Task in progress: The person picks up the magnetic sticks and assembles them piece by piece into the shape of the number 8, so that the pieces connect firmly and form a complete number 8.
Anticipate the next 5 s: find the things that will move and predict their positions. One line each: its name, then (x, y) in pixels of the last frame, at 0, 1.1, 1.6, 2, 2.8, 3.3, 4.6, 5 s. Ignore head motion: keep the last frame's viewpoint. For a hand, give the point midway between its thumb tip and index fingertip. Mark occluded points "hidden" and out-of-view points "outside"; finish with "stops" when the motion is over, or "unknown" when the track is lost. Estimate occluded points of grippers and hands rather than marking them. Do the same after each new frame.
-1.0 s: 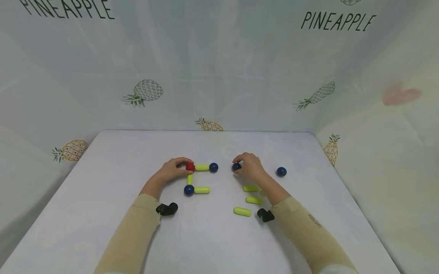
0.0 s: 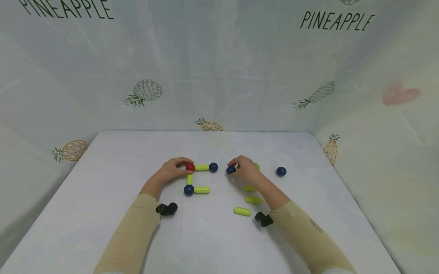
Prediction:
dark blue magnetic ball: (231, 170) (219, 180) (216, 186) stops
right hand: (230, 172) (218, 180) (215, 186) (215, 189) (219, 191) (228, 196) (238, 214) (239, 216)

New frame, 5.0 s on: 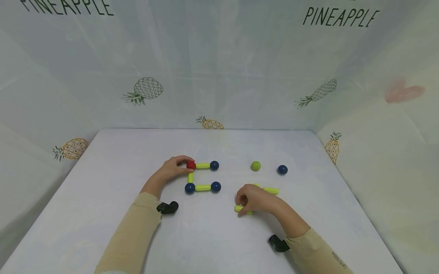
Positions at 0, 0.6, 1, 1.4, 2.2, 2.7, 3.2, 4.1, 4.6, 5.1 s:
lime green magnetic stick: (244, 210) (238, 204) (230, 192) (223, 185) (220, 176) (217, 172) stops
right hand: (240, 214) (236, 208) (229, 197) (223, 189) (218, 175) (215, 170) (215, 170) (214, 172) (217, 173) (228, 176)

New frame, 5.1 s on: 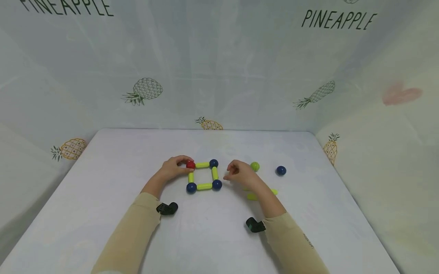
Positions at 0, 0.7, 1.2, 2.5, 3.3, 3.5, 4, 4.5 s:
magnetic stick and ball assembly: (201, 175) (210, 171) (214, 169) stops
dark blue magnetic ball: (217, 185) (226, 179) (230, 174) stops
lime green magnetic stick: (215, 174) (223, 168) (226, 164) stops
lime green magnetic stick: (254, 187) (254, 187) (251, 187) (230, 189) (218, 188) (217, 189) (216, 192) (214, 193)
left hand: (193, 167) (200, 163) (204, 161) stops
right hand: (227, 176) (244, 185) (250, 190) (228, 191) (216, 191) stops

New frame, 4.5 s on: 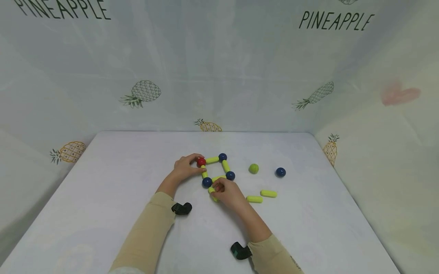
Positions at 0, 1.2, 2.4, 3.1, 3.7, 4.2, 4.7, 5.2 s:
lime green magnetic ball: (254, 168) (254, 168) (254, 168) (259, 171) (255, 174) (247, 177) (238, 180) (229, 187)
right hand: (212, 193) (212, 191) (246, 169) (255, 173) (255, 177) (247, 178) (237, 182) (227, 190)

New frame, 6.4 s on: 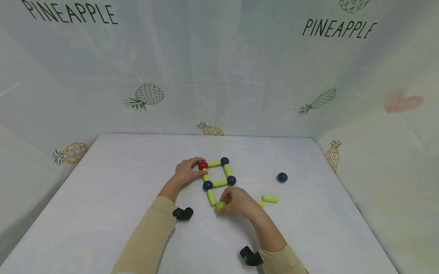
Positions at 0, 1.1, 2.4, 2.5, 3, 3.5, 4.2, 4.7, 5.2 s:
lime green magnetic stick: (211, 197) (211, 197) (208, 190) stops
lime green magnetic ball: (220, 207) (216, 209) (209, 203) stops
left hand: (206, 167) (206, 167) (205, 166) (206, 166) (207, 174) (206, 176) (207, 177) (206, 178) (204, 183)
right hand: (220, 211) (217, 213) (210, 206) (210, 206) (210, 205) (210, 204) (216, 199) (233, 198) (243, 207)

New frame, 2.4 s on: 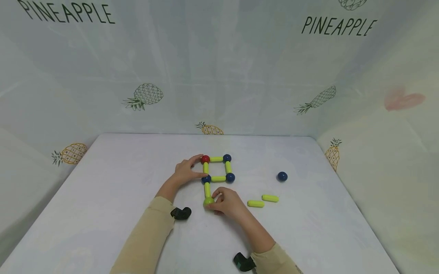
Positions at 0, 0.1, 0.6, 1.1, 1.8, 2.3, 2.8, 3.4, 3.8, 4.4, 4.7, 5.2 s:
lime green magnetic stick: (256, 204) (256, 204) (256, 204) (256, 204) (256, 204) (256, 204) (256, 204) (255, 205) (255, 205) (244, 204) (236, 202) (225, 197)
left hand: (205, 165) (205, 166) (207, 173) (206, 176) (207, 176) (206, 177) (204, 183) (207, 198) (207, 201) stops
right hand: (209, 206) (209, 206) (209, 204) (209, 204) (216, 199) (233, 198) (242, 206) (250, 209) (252, 209) (241, 207) (233, 205) (221, 200)

